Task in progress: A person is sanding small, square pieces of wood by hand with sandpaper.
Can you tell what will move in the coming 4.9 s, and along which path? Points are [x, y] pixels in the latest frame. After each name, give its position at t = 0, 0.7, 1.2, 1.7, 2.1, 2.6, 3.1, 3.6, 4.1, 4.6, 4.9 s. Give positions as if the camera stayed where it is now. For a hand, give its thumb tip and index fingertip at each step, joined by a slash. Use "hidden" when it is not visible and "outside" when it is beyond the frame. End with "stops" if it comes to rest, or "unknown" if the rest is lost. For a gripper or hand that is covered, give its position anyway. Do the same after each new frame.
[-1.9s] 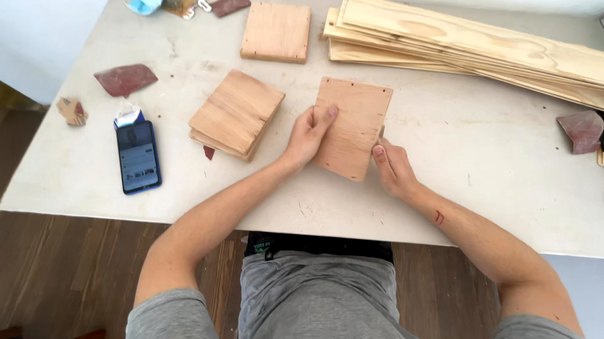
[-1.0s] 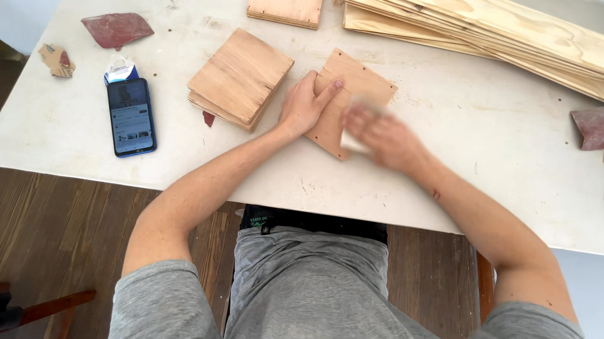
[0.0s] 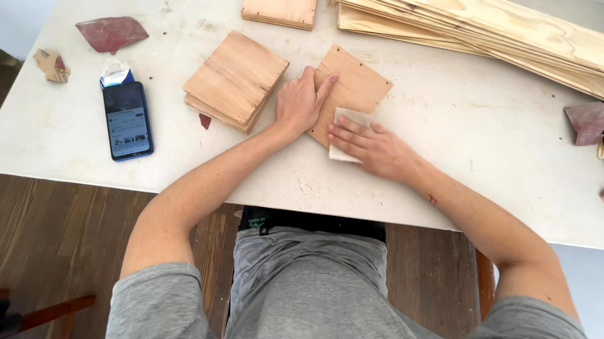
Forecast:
pale sandpaper piece: [350, 136] [356, 135] [368, 103] [382, 98] [360, 123] [366, 112] [365, 116] [351, 135] [368, 106] [355, 125] [369, 104]
right hand: [356, 156]/[334, 138] [358, 149]/[340, 127] [362, 133]/[347, 109] [369, 126]/[355, 101] [359, 137]/[340, 118] [362, 129]/[339, 118] [355, 140]/[339, 123] [354, 156]/[331, 139] [357, 136]/[342, 115] [354, 147]/[334, 129] [359, 132]/[340, 115]

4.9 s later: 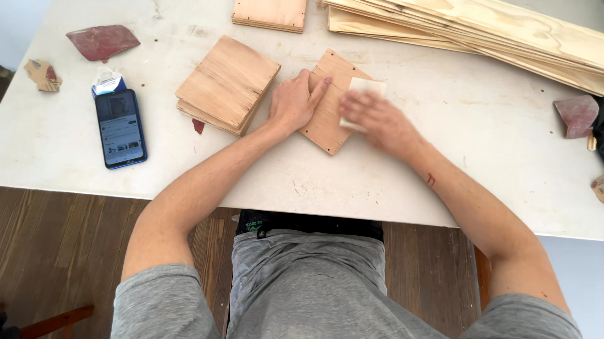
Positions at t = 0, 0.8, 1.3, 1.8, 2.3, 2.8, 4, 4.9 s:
pale sandpaper piece: [362, 105] [363, 106] [343, 139] [342, 136] [361, 111] [371, 96] [374, 99] [352, 120]
right hand: [353, 132]/[334, 116] [352, 135]/[336, 124] [344, 155]/[326, 144] [344, 155]/[325, 145] [357, 135]/[338, 124] [362, 126]/[343, 110] [369, 125]/[354, 110] [357, 137]/[332, 125]

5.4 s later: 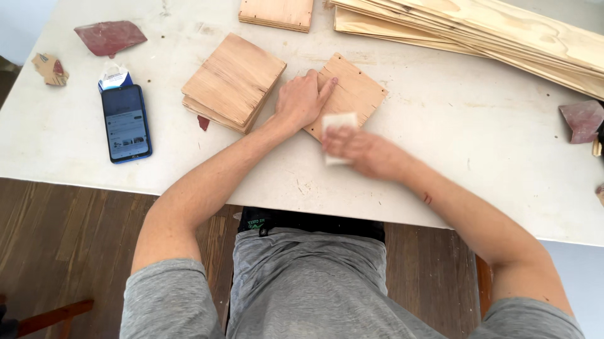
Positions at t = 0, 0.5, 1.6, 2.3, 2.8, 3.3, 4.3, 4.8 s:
square plywood panel with small holes: [343, 103] [344, 102] [359, 111] [326, 101] [335, 112] stops
pale sandpaper piece: [340, 138] [337, 130] [413, 84] [391, 98] [360, 114] [353, 127] [362, 127] [373, 114]
left hand: [333, 76]/[315, 89] [325, 73]/[314, 87] [338, 118]/[339, 105] [317, 56]/[303, 60] [338, 69]/[321, 73] [337, 71]/[320, 74] [339, 73]/[322, 77] [339, 75]/[324, 80]
right hand: [346, 159]/[325, 150] [344, 144]/[322, 133] [418, 83]/[402, 74] [381, 117]/[373, 92] [354, 141]/[341, 115] [358, 150]/[337, 135] [369, 147]/[349, 135] [370, 142]/[353, 131]

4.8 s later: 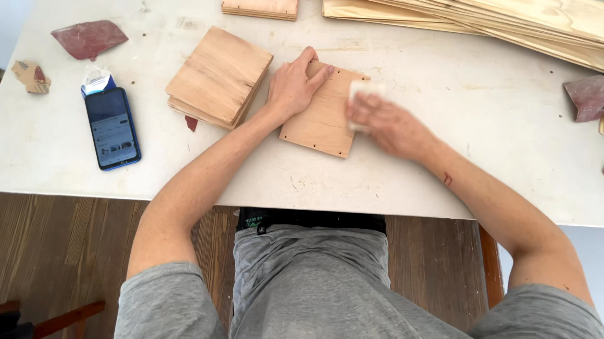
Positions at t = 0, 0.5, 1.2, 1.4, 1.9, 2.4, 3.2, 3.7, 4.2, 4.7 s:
square plywood panel with small holes: [325, 109] [325, 111] [328, 110] [328, 110] [328, 111] [326, 110] [330, 110] [338, 114] [334, 110] [335, 117]
pale sandpaper piece: [365, 106] [331, 139] [336, 120] [373, 72] [350, 117] [353, 85] [362, 77] [355, 97] [375, 74] [367, 86]
left hand: [328, 67]/[313, 73] [321, 61]/[312, 69] [311, 58]/[310, 63] [311, 58]/[310, 63] [309, 59]/[308, 64] [310, 61]/[310, 65] [309, 62]/[313, 65] [318, 66]/[322, 69] [312, 65]/[316, 67] [316, 72]/[322, 71]
right hand: [364, 135]/[345, 125] [345, 150]/[319, 145] [347, 130]/[324, 113] [368, 104]/[348, 83] [350, 130]/[332, 111] [359, 112]/[337, 87] [361, 109]/[333, 84] [353, 115]/[339, 89] [376, 98]/[357, 75] [374, 110]/[348, 88]

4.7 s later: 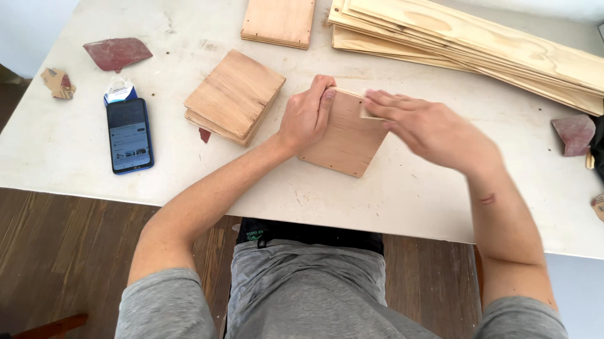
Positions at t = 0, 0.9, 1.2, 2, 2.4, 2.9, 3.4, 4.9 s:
square plywood panel with small holes: [345, 132] [351, 129] [355, 130] [343, 130] [343, 128] [345, 129] [345, 130] [345, 106]
pale sandpaper piece: [377, 105] [401, 117] [406, 109] [396, 116] [389, 110] [405, 112] [398, 106] [395, 97]
left hand: [331, 90]/[335, 90] [335, 82]/[337, 87] [337, 83]/[340, 88] [344, 92]/[327, 87] [344, 92]/[327, 86] [344, 90]/[328, 87] [347, 95]/[328, 88] [337, 93]/[325, 91]
right hand: [383, 127]/[360, 106] [400, 142]/[391, 111] [411, 136]/[408, 99] [404, 140]/[399, 101] [386, 134]/[387, 101] [422, 124]/[403, 96] [407, 126]/[402, 92] [394, 101]/[384, 81]

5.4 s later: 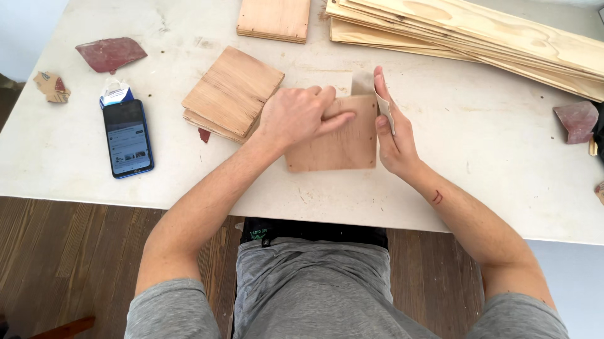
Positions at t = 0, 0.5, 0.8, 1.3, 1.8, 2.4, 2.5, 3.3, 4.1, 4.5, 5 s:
square plywood panel with small holes: [331, 135] [317, 130] [319, 135] [316, 136] [315, 137] [313, 137] [312, 137] [312, 139] [315, 134] [310, 136] [340, 109]
pale sandpaper piece: [375, 98] [366, 109] [366, 104] [365, 112] [365, 107] [362, 119] [362, 120] [349, 107] [371, 101] [362, 108] [397, 97]
left hand: [350, 113]/[322, 106] [339, 109]/[309, 105] [344, 115]/[314, 108] [342, 114]/[313, 108] [340, 115]/[312, 109] [339, 112]/[311, 107] [337, 112]/[309, 107] [322, 107]/[309, 110] [323, 98]/[312, 106] [322, 97]/[310, 105] [328, 98]/[311, 88]
right hand: [379, 118]/[376, 75] [369, 127]/[363, 93] [373, 118]/[360, 89] [371, 123]/[359, 97] [373, 117]/[358, 92] [367, 127]/[354, 103] [364, 124]/[350, 101] [353, 124]/[342, 100] [382, 104]/[356, 92] [367, 115]/[354, 95] [391, 98]/[384, 88]

